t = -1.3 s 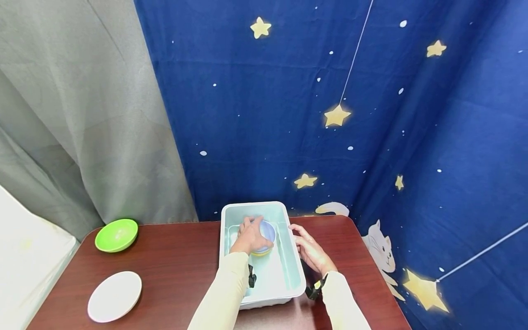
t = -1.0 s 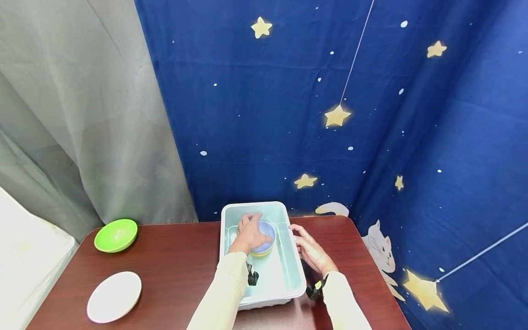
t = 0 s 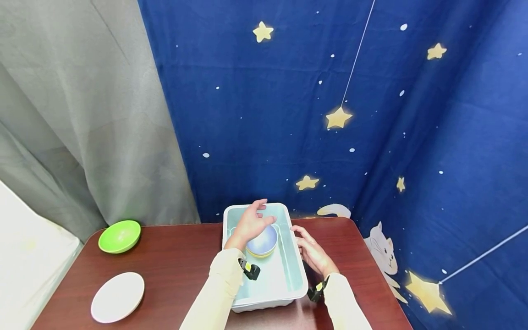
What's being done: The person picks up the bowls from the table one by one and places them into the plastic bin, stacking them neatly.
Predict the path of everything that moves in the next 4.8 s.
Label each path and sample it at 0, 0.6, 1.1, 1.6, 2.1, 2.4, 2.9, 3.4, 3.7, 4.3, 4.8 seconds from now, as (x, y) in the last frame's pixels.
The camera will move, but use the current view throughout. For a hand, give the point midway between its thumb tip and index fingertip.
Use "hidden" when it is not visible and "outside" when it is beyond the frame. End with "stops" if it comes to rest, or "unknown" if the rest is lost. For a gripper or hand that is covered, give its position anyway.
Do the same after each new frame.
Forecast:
left hand: (266, 209) (266, 199) (248, 200) (222, 203) (194, 219) (176, 233) (146, 248) (122, 262) (118, 262) (126, 271) (129, 279)

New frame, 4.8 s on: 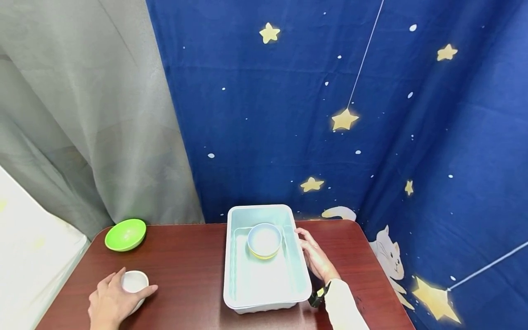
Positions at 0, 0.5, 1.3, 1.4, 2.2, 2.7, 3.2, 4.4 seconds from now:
white bowl: (124, 295) (125, 295) (125, 291) (125, 289) (129, 275) (132, 262) (136, 257) (167, 239)
left hand: (134, 277) (133, 280) (134, 277) (134, 275) (133, 262) (135, 248) (139, 243) (170, 227)

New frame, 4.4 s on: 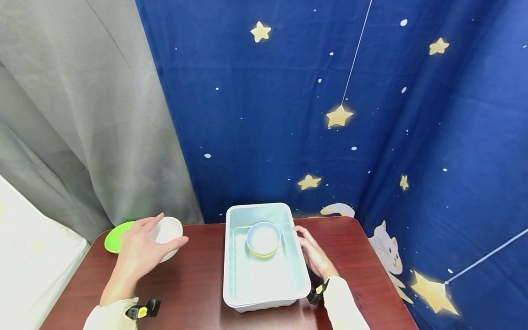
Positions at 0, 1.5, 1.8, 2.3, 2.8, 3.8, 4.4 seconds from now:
white bowl: (163, 238) (197, 215) (206, 212) (216, 213) (229, 210) (245, 210) (249, 213)
left hand: (168, 227) (200, 202) (210, 199) (218, 201) (232, 201) (248, 201) (252, 205)

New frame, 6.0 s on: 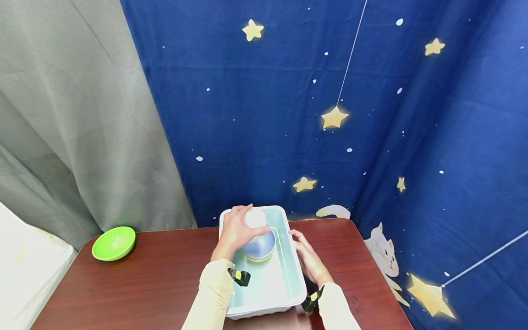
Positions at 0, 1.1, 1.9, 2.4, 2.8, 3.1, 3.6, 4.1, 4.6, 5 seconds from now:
white bowl: (253, 224) (260, 223) (259, 224) (260, 226) (259, 230) (259, 232) (259, 235) stops
left hand: (256, 216) (262, 215) (261, 216) (262, 221) (261, 225) (261, 227) (261, 230) (262, 232) (264, 234) (266, 235)

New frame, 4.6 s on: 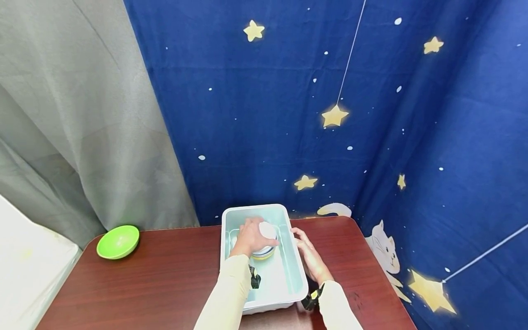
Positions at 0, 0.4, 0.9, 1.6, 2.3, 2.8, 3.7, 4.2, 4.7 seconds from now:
left hand: (266, 232) (267, 233) (267, 233) (266, 231) (263, 223) (263, 218) (261, 209) (256, 207) (246, 203)

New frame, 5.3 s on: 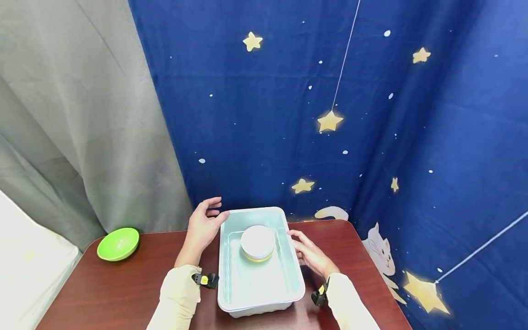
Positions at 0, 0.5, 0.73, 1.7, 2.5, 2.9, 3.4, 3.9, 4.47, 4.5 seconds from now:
left hand: (219, 206) (196, 208) (184, 210) (145, 218) (115, 234) (108, 244) (106, 240) (105, 236) (113, 234) (113, 234)

